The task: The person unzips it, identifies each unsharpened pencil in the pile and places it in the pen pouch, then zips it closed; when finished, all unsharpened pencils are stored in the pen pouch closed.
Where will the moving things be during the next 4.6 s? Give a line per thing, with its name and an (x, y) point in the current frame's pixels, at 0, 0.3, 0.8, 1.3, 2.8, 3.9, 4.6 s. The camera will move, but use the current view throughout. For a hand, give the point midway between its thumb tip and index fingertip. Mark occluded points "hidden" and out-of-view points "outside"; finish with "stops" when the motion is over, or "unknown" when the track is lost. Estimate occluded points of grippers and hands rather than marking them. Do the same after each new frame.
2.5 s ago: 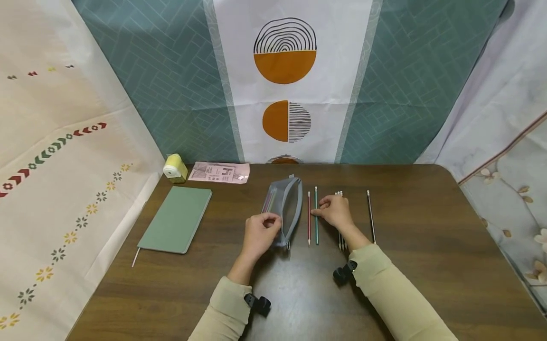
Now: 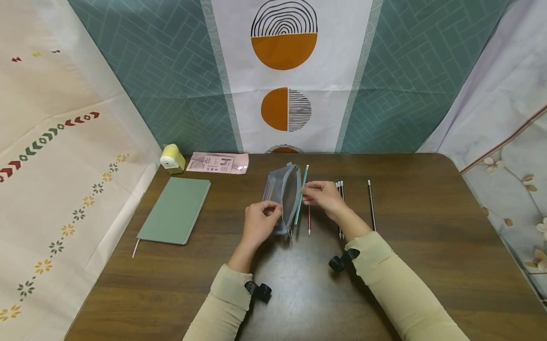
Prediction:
gray mesh zippered pen pouch: (282, 199) (281, 199) (283, 199) (283, 201) (275, 204) stops
teal unsharpened pencil: (301, 195) (299, 195) (295, 201) hidden (268, 200) stops
left hand: (279, 209) (280, 210) (281, 211) (281, 212) (278, 216) (277, 233) (279, 231)
right hand: (300, 189) (296, 190) (291, 197) (286, 200) (286, 228) (281, 242) (282, 240)

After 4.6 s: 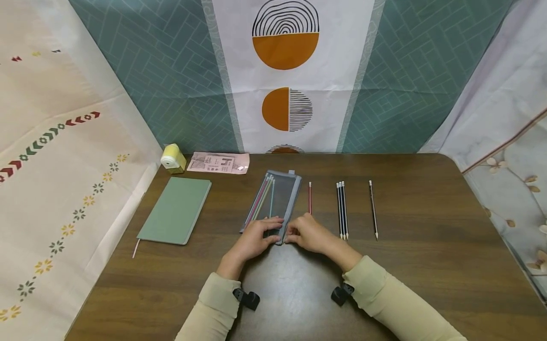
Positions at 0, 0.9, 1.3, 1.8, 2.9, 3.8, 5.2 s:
gray mesh zippered pen pouch: (273, 206) (269, 207) (267, 207) (267, 206) (269, 214) stops
teal unsharpened pencil: (272, 200) (272, 200) (272, 200) (272, 200) (263, 209) stops
left hand: (279, 231) (278, 233) (280, 229) (282, 228) (279, 237) (270, 242) (229, 215)
right hand: (283, 241) (287, 223) (286, 224) (288, 222) (298, 197) (301, 191) (296, 202)

